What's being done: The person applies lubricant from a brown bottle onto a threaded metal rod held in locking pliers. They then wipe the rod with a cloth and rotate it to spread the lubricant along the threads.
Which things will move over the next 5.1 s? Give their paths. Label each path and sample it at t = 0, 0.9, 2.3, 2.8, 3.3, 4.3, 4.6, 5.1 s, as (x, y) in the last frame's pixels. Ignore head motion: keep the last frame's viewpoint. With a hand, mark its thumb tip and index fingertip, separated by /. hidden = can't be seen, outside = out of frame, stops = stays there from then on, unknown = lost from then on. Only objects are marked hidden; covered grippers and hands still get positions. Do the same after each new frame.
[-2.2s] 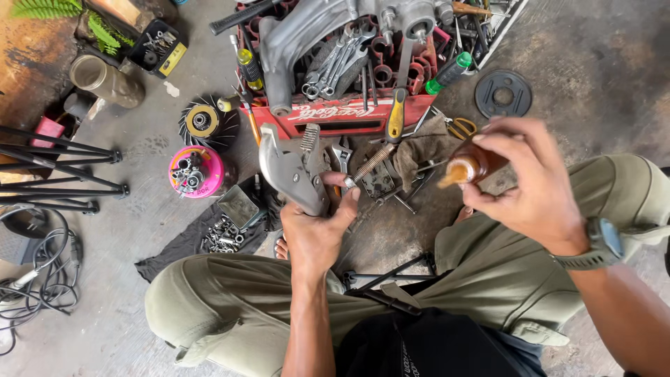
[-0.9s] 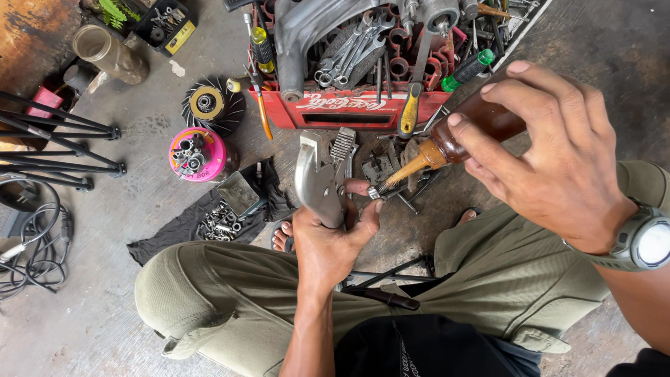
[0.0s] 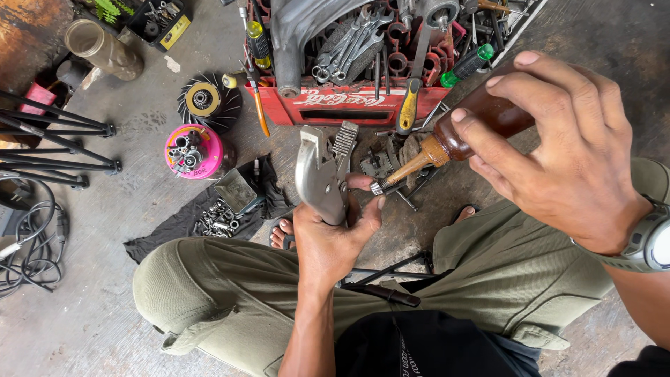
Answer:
brown lubricant bottle: (476, 121) (477, 120) (480, 117) (477, 117) (487, 111) (499, 107) (503, 103) (517, 97)
right hand: (471, 129)/(454, 113) (466, 123)/(455, 115) (472, 118)/(459, 112) (465, 118)/(455, 113) (476, 116)/(463, 106) (491, 115)/(474, 104) (502, 116)/(485, 97) (518, 109)/(503, 84)

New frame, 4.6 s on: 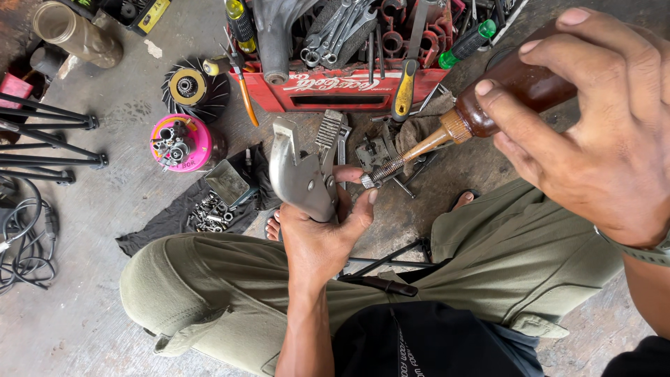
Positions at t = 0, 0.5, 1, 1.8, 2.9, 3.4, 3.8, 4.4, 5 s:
brown lubricant bottle: (508, 90) (524, 82) (516, 87) (515, 78) (507, 85) (480, 98) (483, 94) (502, 82) (492, 88)
silver locking pliers: (305, 177) (303, 178) (303, 177) (299, 172) (298, 170) (297, 168) (293, 166) stops
threaded metal rod: (385, 171) (387, 169) (387, 169) (385, 164) (384, 163) (381, 162) stops
right hand: (506, 105)/(488, 84) (524, 97)/(507, 68) (517, 96)/(492, 80) (518, 91)/(493, 67) (502, 95)/(481, 77) (458, 97)/(453, 88) (468, 103)/(447, 91) (507, 88)/(482, 73) (479, 96)/(465, 84)

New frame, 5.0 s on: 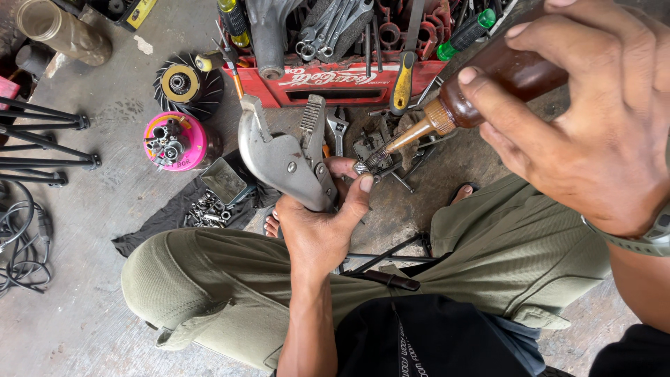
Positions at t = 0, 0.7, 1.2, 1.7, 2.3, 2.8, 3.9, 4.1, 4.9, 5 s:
brown lubricant bottle: (498, 80) (501, 84) (387, 171) (375, 200) (373, 194) stops
silver locking pliers: (289, 164) (278, 164) (255, 165) (253, 165) (274, 161) (280, 157) (277, 154) (274, 154) (277, 154) (279, 155)
threaded metal rod: (380, 155) (379, 149) (351, 139) (348, 140) (368, 146) (373, 143) (372, 140) (371, 138) (373, 130) (375, 130)
left hand: (365, 180)/(356, 173) (357, 176)/(348, 170) (334, 170)/(324, 162) (330, 171)/(322, 164) (346, 171)/(338, 168) (350, 169)/(341, 165) (349, 166)/(341, 163) (348, 164)/(342, 163) (352, 162)/(338, 192) (352, 164)/(333, 196)
right hand: (483, 88)/(469, 76) (476, 112)/(515, 50) (377, 190)/(377, 160) (379, 210)/(366, 191) (449, 153)/(412, 123) (448, 151)/(415, 157) (443, 142)/(405, 159) (456, 140)/(428, 156) (429, 178)/(408, 159) (433, 177)/(439, 175)

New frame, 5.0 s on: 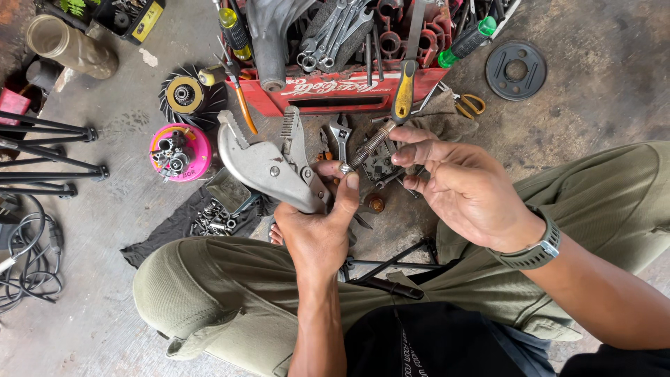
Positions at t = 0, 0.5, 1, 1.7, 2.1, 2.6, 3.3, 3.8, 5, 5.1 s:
silver locking pliers: (276, 171) (258, 163) (240, 159) (247, 159) (261, 153) (287, 145) (369, 159) (382, 166) (344, 140) (342, 140)
threaded metal rod: (371, 145) (350, 135) (329, 126) (336, 128) (355, 134) (390, 137) (454, 160) (478, 161) (438, 152) (439, 152)
dirty brown cloth: (431, 127) (422, 134) (438, 129) (428, 126) (421, 136) (424, 135) (448, 135) (495, 136) stops
left hand: (348, 177)/(331, 210) (332, 162)/(322, 158) (314, 156)/(308, 154) (320, 155)/(313, 153) (335, 162)/(329, 156) (365, 168)/(358, 155) (436, 181)/(426, 170) (451, 188)/(439, 176) (411, 160)/(407, 166) (409, 161)/(408, 170)
right hand: (429, 190)/(435, 188) (437, 160)/(435, 149) (400, 157)/(394, 144) (414, 166)/(403, 155) (408, 153)/(411, 145) (417, 154)/(429, 135) (469, 183)/(471, 143) (527, 183)/(497, 185) (529, 181)/(497, 174) (513, 180)/(484, 163)

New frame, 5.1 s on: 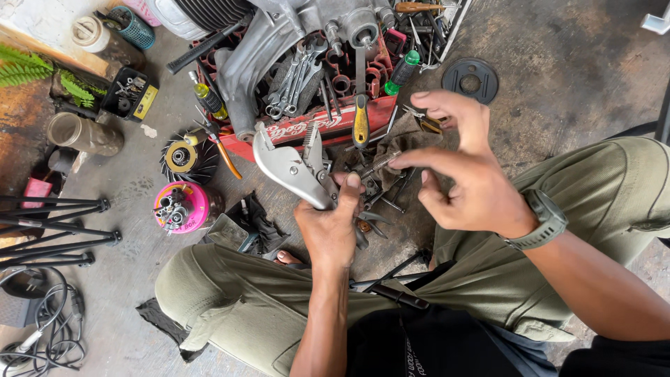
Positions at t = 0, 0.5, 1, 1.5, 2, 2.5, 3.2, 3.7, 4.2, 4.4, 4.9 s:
silver locking pliers: (294, 171) (295, 169) (295, 169) (294, 166) (294, 167) (288, 174) (292, 192) (287, 194) (281, 188) (281, 182) (288, 175)
threaded metal rod: (376, 167) (380, 171) (380, 171) (361, 174) (361, 172) (367, 162) (370, 163) (368, 164) (363, 155) stops
left hand: (352, 178)/(354, 186) (353, 176)/(355, 188) (350, 175)/(354, 184) (343, 173)/(348, 186) (342, 174)/(349, 183) (352, 179)/(345, 177) (359, 185)/(346, 174) (356, 187)/(342, 176) (347, 182)/(340, 176) (344, 181)/(338, 179) (335, 175)/(341, 187)
right hand: (430, 178)/(395, 168) (422, 187)/(382, 190) (409, 173)/(367, 167) (387, 182)/(364, 171) (402, 163)/(373, 160) (421, 176)/(378, 154) (396, 175)/(361, 168) (429, 160)/(386, 146) (407, 166)/(371, 158) (408, 163)/(377, 148) (414, 154)/(371, 145)

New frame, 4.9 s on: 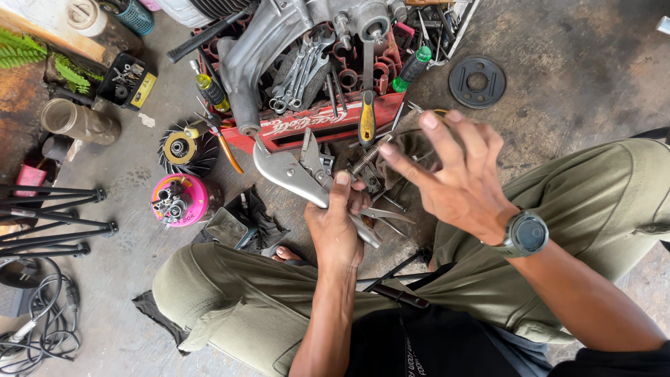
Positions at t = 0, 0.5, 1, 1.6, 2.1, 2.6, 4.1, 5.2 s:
silver locking pliers: (294, 173) (298, 172) (294, 172) (303, 169) (299, 170) (300, 182) (318, 197) (322, 198)
threaded metal rod: (368, 156) (374, 157) (370, 156) (369, 158) (382, 161) (386, 157) (407, 167) (410, 183)
left hand: (344, 175)/(349, 187) (352, 176)/(353, 180) (345, 175)/(350, 180) (344, 176)/(345, 191) (359, 183)/(358, 176) (368, 185)/(357, 174) (386, 191)/(371, 181) (385, 199)/(373, 186)
right hand: (428, 156)/(384, 145) (403, 170)/(365, 162) (403, 177)/(366, 173) (418, 165)/(381, 156) (421, 203)/(394, 163) (423, 199)/(397, 158) (398, 184)/(394, 178) (415, 193)/(410, 175)

